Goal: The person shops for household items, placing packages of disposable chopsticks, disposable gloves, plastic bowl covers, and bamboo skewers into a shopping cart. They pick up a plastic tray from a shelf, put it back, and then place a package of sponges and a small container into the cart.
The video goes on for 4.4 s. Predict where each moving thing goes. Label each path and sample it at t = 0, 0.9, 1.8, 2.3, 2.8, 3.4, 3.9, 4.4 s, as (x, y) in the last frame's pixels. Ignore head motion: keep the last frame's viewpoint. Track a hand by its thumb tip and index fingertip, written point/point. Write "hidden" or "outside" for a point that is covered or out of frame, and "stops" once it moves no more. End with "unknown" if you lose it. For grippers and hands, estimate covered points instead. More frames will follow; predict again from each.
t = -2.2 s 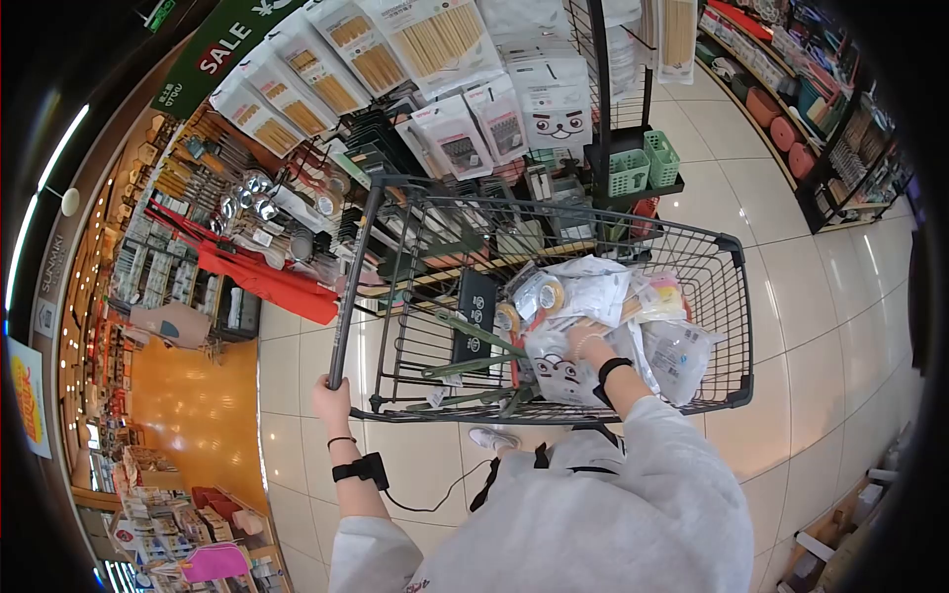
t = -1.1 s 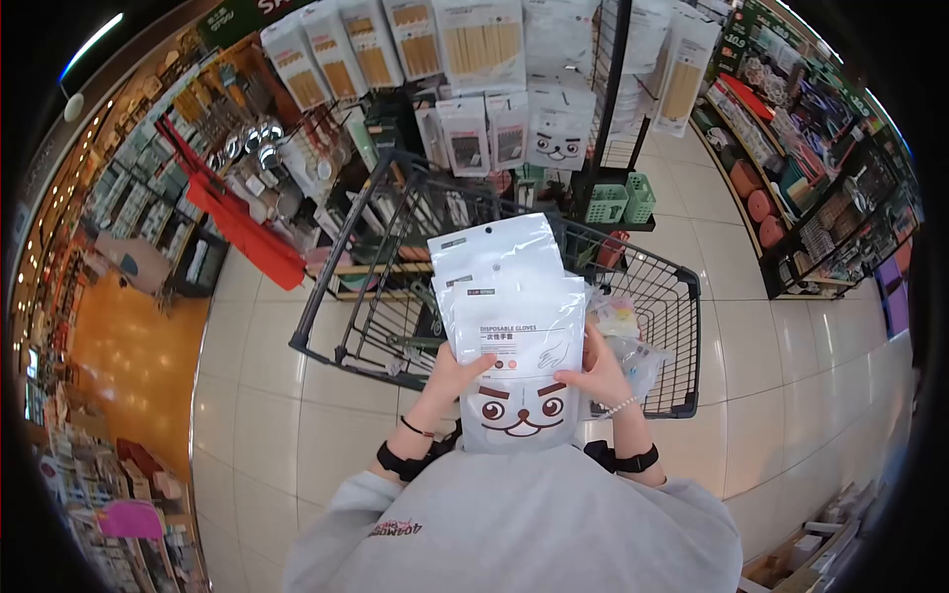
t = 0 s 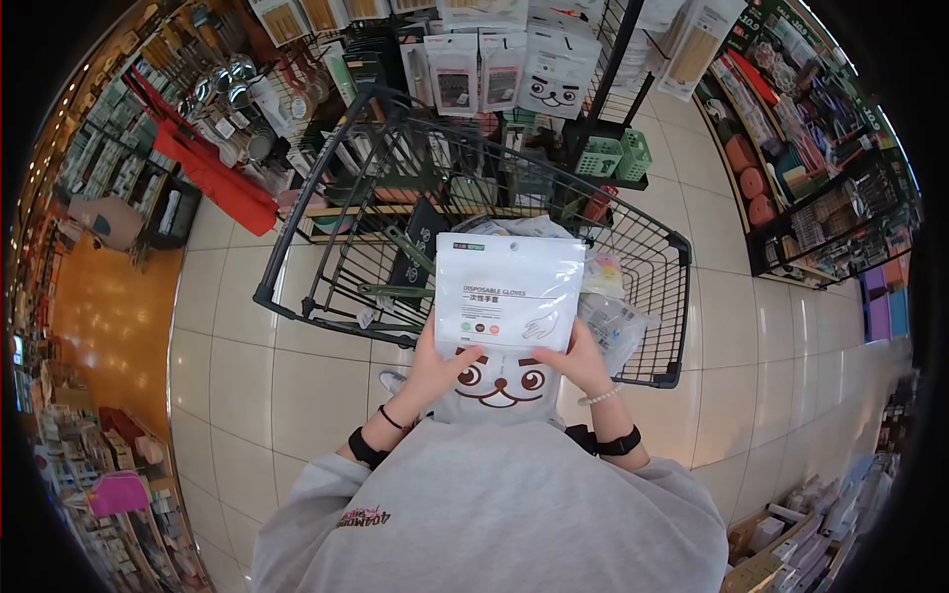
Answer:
stack of disposable glove packs with cartoon face: (506, 323) (489, 260) (569, 101) (567, 108) (569, 103) (562, 108) (557, 104) (571, 151)
left hand: (480, 350)/(462, 312) (470, 280)/(467, 251) (558, 98)/(550, 87) (559, 107)/(545, 93) (562, 102)/(548, 87) (553, 108)/(536, 88) (544, 111)/(531, 88) (554, 153)/(541, 143)
right hand: (536, 349)/(547, 309) (508, 305)/(542, 276) (587, 109)/(591, 105) (585, 118)/(590, 110) (587, 114)/(591, 105) (580, 116)/(580, 112) (574, 119)/(579, 111) (589, 178)/(599, 162)

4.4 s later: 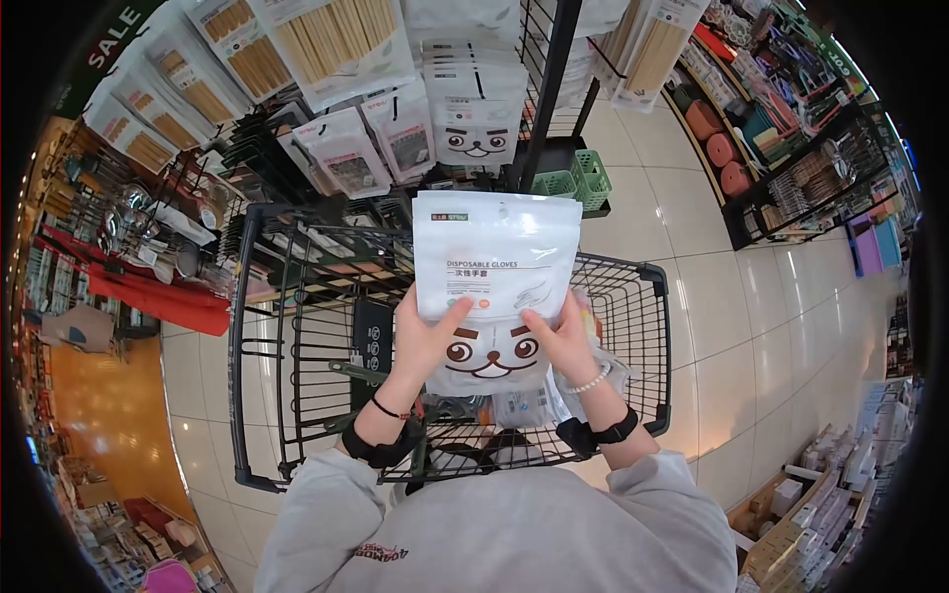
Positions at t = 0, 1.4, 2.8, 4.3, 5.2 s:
stack of disposable glove packs with cartoon face: (494, 289) (476, 175) (479, 134) stops
white pack of plastic bowl covers: (495, 317) (495, 317) (495, 317) (355, 352) (442, 346)
white pack of plastic bowl covers: hidden hidden hidden (472, 302) (541, 273)
left hand: (471, 303)/(454, 281) (455, 159)/(447, 160) (451, 200)/(418, 172) (353, 394)/(339, 371) (403, 382)/(411, 367)
right hand: (523, 314)/(537, 277) (502, 179)/(509, 166) (534, 278)/(534, 267) (480, 313)/(483, 287) (656, 304)/(649, 284)

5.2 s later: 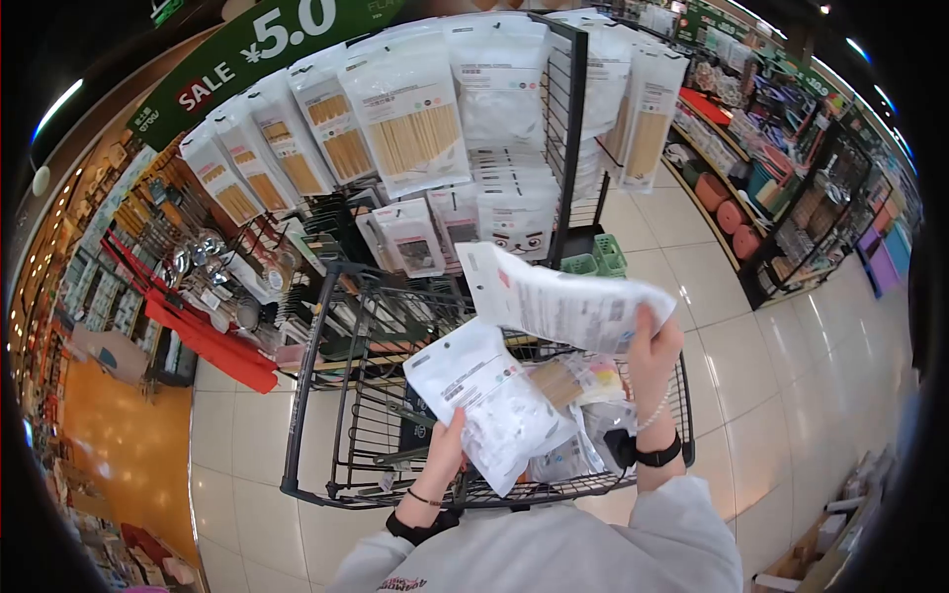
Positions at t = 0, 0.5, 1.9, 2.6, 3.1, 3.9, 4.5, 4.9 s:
white pack of plastic bowl covers: (486, 403) (466, 426) (473, 409) (625, 214) (617, 216) (617, 229) (618, 225) (610, 214)
white pack of plastic bowl covers: (566, 301) (696, 47) (610, 96) stops
left hand: (460, 409)/(466, 402) (437, 437)/(445, 426) (451, 427)/(456, 418) (476, 439)/(482, 428) (488, 445)/(494, 433) stops
right hand: (644, 309)/(639, 299) (729, 105)/(731, 94) (577, 240)/(575, 217) (639, 236)/(654, 215) (636, 229)/(642, 217) (637, 245)/(645, 228) (636, 240)/(642, 225) (626, 219)/(634, 207)

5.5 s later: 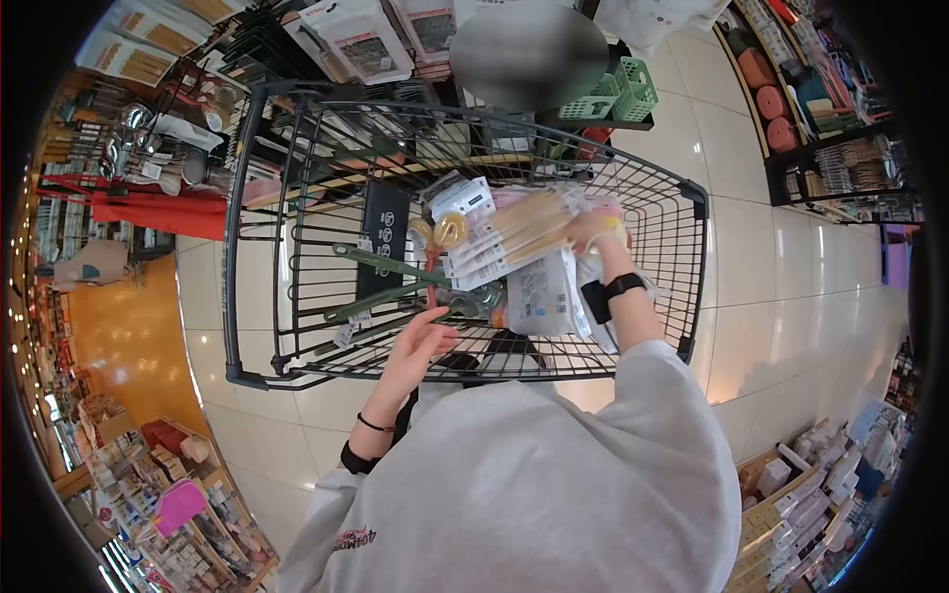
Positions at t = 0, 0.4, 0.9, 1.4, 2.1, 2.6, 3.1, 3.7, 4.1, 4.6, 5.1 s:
long pack of bamboo skewers: (516, 234) (524, 224) (526, 237) outside (406, 519) (512, 407) (578, 351) hidden (835, 47) (818, 33) (801, 2)
long pack of bamboo skewers: hidden hidden (512, 238) (500, 370) (429, 398) (464, 332) (475, 323) (509, 364) (505, 363) (518, 368) (557, 352)
left hand: (438, 329)/(445, 310) (429, 349)/(431, 329) (442, 348)/(449, 328) (488, 449)/(457, 369) (446, 392)/(475, 369) (474, 328)/(498, 290) (463, 334)/(487, 279) (473, 374)/(513, 305) (473, 373)/(506, 306) (488, 377)/(521, 312) (531, 365)/(570, 297)
right hand: (571, 243)/(572, 232) (509, 246)/(500, 229) (523, 238)/(523, 236) (529, 437)/(547, 420) (480, 446)/(467, 427) (567, 402)/(561, 365) (599, 374)/(596, 338) (821, 68)/(808, 56) (812, 88)/(800, 75) (807, 75)/(793, 60) (758, 107)/(764, 85)

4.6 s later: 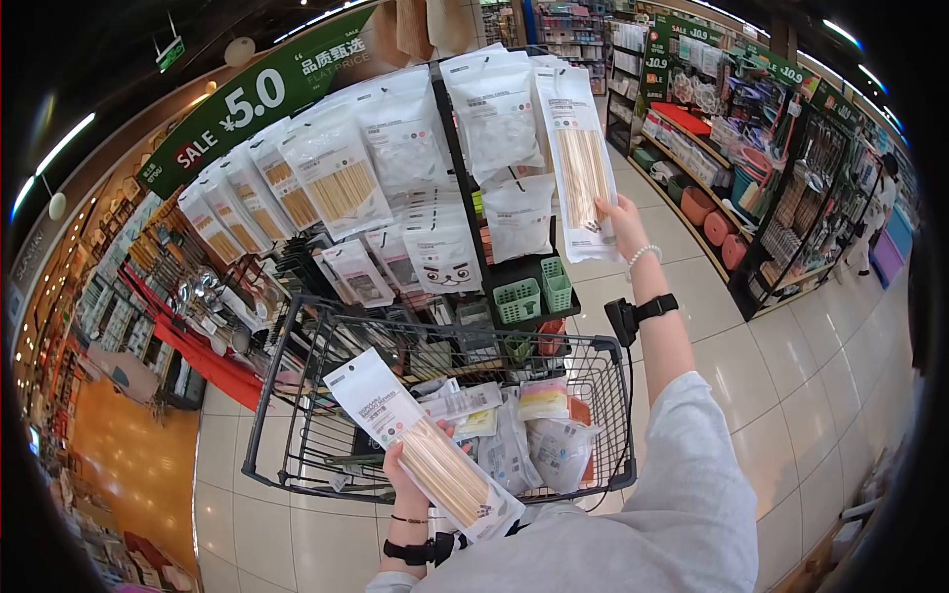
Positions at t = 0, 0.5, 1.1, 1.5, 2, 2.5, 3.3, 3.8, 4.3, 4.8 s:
long pack of bamboo skewers: (580, 163) (562, 151) (562, 151) hidden hidden hidden hidden hidden hidden hidden
long pack of bamboo skewers: (424, 449) (442, 433) (569, 248) (580, 164) (566, 172) hidden hidden hidden hidden (561, 158)
long pack of bamboo skewers: hidden hidden hidden hidden hidden (585, 533) (585, 533) (588, 541) (592, 554) (599, 573)
left hand: (399, 445)/(427, 418) (418, 431)/(453, 404) (444, 405)/(475, 390) (440, 432)/(470, 425) (449, 437)/(472, 432) (509, 495)/(507, 494) (491, 484)/(479, 479) unknown
right hand: (597, 199)/(593, 195) (559, 251)/(568, 232) (574, 309)/(574, 302) (583, 204)/(580, 201) (590, 209)/(600, 204) (661, 551)/(664, 550) (584, 579)/(582, 582) unknown

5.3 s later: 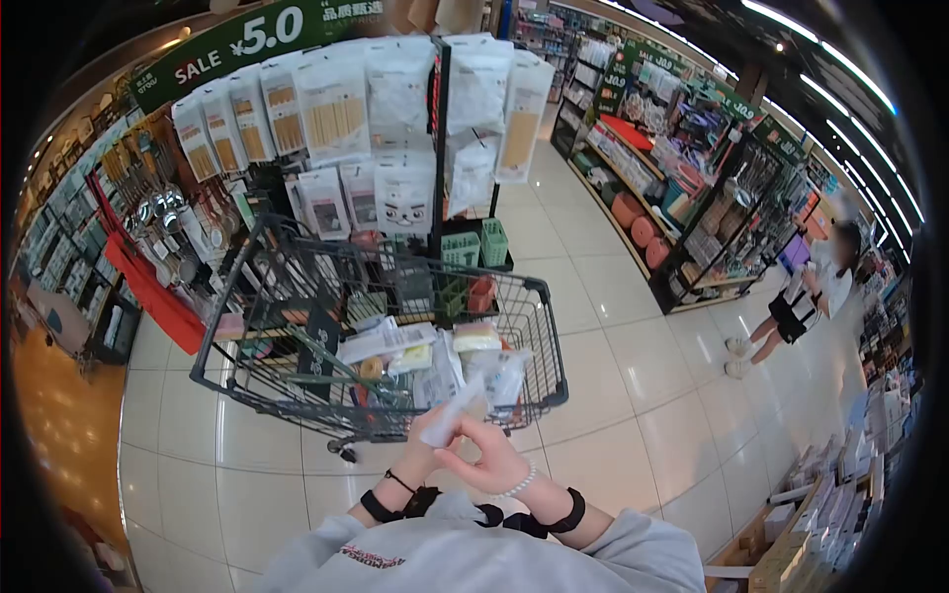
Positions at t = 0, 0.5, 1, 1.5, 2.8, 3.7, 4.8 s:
long pack of bamboo skewers: (454, 415) (453, 329) (536, 138) (535, 142) (521, 144) hidden hidden
long pack of bamboo skewers: (385, 341) (385, 341) (385, 341) (385, 341) (388, 313) (532, 131) (520, 115)
left hand: (467, 431)/(463, 406) (420, 341)/(422, 330) (378, 379)/(375, 380) (378, 368)/(374, 371) (361, 367)/(361, 370) stops
right hand: (447, 450)/(446, 430) (466, 367)/(469, 355) (533, 140)/(534, 143) (536, 140)/(537, 145) (413, 313)/(412, 311) (542, 145)/(537, 151) (523, 230)/(530, 220)

